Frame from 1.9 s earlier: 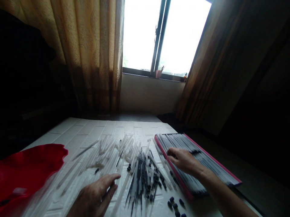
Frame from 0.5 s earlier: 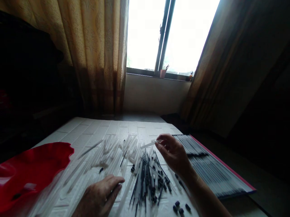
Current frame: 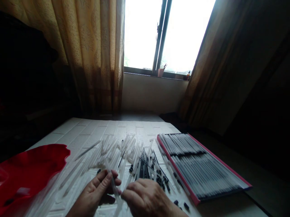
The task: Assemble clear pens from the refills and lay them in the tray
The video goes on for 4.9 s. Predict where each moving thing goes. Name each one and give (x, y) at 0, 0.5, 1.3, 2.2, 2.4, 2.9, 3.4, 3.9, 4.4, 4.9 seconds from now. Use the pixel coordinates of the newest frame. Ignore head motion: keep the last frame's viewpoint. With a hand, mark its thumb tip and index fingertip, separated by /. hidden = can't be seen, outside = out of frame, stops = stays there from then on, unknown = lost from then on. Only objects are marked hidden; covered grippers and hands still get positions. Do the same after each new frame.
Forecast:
clear pen barrel: (113, 184) (117, 180) (118, 187) (116, 175) (116, 176) (117, 179) stops
black pen refill: hidden (152, 165) (148, 170) hidden hidden hidden hidden hidden hidden hidden
black pen end plug: hidden hidden hidden hidden hidden (131, 166) (130, 172) stops
left hand: (109, 171)/(117, 175) (118, 185)/(123, 180) (121, 188)/(127, 183) (115, 181)/(120, 176) (116, 180)/(120, 176) (117, 183)/(122, 178) stops
right hand: (131, 195)/(123, 199) (163, 168)/(160, 170) (164, 158)/(162, 158) (131, 169)/(130, 172) (131, 171)/(131, 174) (132, 164)/(130, 160) (132, 173)/(129, 167) (131, 173)/(130, 171) (130, 172)/(129, 170) (129, 172)/(127, 173)

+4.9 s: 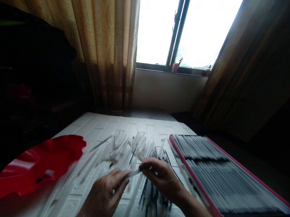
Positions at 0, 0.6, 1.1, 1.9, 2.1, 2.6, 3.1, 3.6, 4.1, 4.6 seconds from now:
clear pen barrel: (130, 175) (132, 177) (131, 176) (132, 178) (132, 176) (134, 182) (133, 180) (134, 178) (133, 185) (157, 159)
left hand: (128, 180)/(134, 174) (129, 183)/(134, 179) (128, 181)/(133, 178) (128, 183)/(133, 181) (127, 181)/(133, 179) (129, 186)/(135, 183) (128, 185)/(134, 184) (127, 179)/(126, 192) (130, 187)/(129, 189) (121, 173)/(125, 171)
right hand: (142, 170)/(140, 171) (142, 169)/(145, 178) (142, 172)/(139, 170) (141, 173)/(142, 177) (143, 173)/(142, 174) (141, 171)/(154, 183) (142, 175)/(146, 182) (145, 166)/(152, 181) (140, 185)/(137, 175) (162, 165)/(155, 162)

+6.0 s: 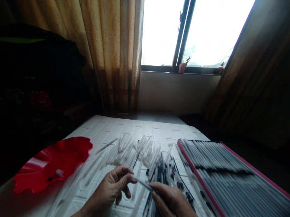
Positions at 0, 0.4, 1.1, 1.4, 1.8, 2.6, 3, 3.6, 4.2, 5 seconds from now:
clear pen barrel: (147, 186) (144, 195) (142, 207) (148, 198) (161, 190) (235, 196) (229, 192) hidden hidden hidden
clear pen cap: (134, 177) (133, 190) (134, 205) (137, 195) (148, 183) hidden hidden hidden hidden hidden
left hand: (136, 173)/(132, 176) (137, 193)/(138, 193) (135, 206)/(137, 216) (136, 196)/(139, 201) (134, 192)/(137, 184) unknown
right hand: (151, 194)/(144, 193) (151, 202)/(144, 203) (148, 210)/(146, 213) (153, 203)/(148, 200) (172, 193)/(171, 198) (227, 191)/(220, 190) (228, 189)/(221, 189) (158, 165)/(150, 163) (150, 165)/(149, 166) (164, 173)/(157, 175)

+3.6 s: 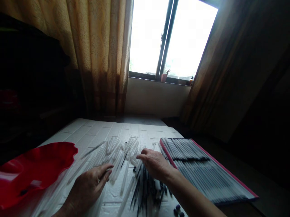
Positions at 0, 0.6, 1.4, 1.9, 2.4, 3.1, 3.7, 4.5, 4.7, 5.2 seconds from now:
clear pen barrel: hidden hidden (124, 173) (124, 178) (125, 180) (129, 182) (127, 184) (130, 189) (130, 189) (134, 193)
black pen end plug: hidden hidden hidden hidden hidden hidden (152, 199) (139, 184) (138, 184) (142, 192)
left hand: (110, 170)/(113, 167) (112, 174)/(116, 172) (120, 178)/(121, 184) (120, 182)/(124, 183) (121, 184)/(123, 189) (123, 188)/(125, 190) (122, 189)/(126, 189) (124, 194)/(129, 191) (124, 194)/(129, 190) (126, 197)/(133, 195)
right hand: (144, 160)/(137, 161) (137, 162)/(136, 163) (148, 166)/(143, 169) (150, 173)/(152, 178) unknown

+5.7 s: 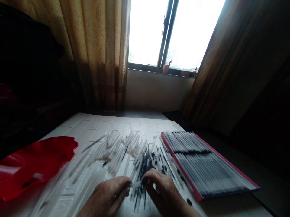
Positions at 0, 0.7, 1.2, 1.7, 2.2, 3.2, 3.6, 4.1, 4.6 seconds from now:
clear pen barrel: (134, 184) (133, 185) (135, 188) (133, 188) (135, 182) (153, 152) (154, 155) (146, 164) (141, 170)
clear pen cap: hidden hidden hidden hidden hidden hidden hidden (127, 160) (129, 169)
empty clear pen barrel: hidden hidden hidden hidden hidden (155, 160) (144, 177) stops
left hand: (126, 189)/(132, 187) (127, 189)/(132, 189) (128, 191)/(133, 192) (129, 192)/(133, 189) (129, 184)/(128, 187) (132, 160)/(136, 157) (138, 164)/(139, 165) (130, 160)/(129, 161) (131, 167)/(132, 170)
right hand: (146, 183)/(144, 184) (146, 184)/(143, 185) (145, 187)/(146, 190) (147, 183)/(148, 189) (150, 182)/(150, 184) (161, 158)/(155, 154) (158, 160)/(153, 157) (151, 168)/(146, 170) (146, 174)/(139, 175)

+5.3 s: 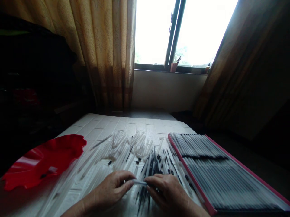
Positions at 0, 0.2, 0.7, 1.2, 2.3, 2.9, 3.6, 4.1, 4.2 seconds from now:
clear pen barrel: (142, 183) (142, 184) (141, 191) (150, 182) (213, 177) (214, 178) hidden hidden hidden
clear pen cap: (134, 181) (135, 182) (133, 190) (138, 178) hidden hidden hidden hidden hidden
left hand: (135, 181)/(136, 187) (138, 184)/(139, 192) (136, 191)/(136, 202) (140, 185)/(141, 175) (137, 191)/(140, 184) (136, 189)/(138, 183) (116, 153)/(118, 153) (114, 153)/(116, 154) (115, 155)/(118, 156)
right hand: (148, 187)/(143, 187) (148, 189)/(144, 191) (147, 193)/(146, 197) (159, 184)/(157, 187) (206, 170)/(202, 170) (207, 171)/(205, 173) (184, 162)/(183, 167) (151, 169)/(147, 172) (150, 168)/(149, 172)

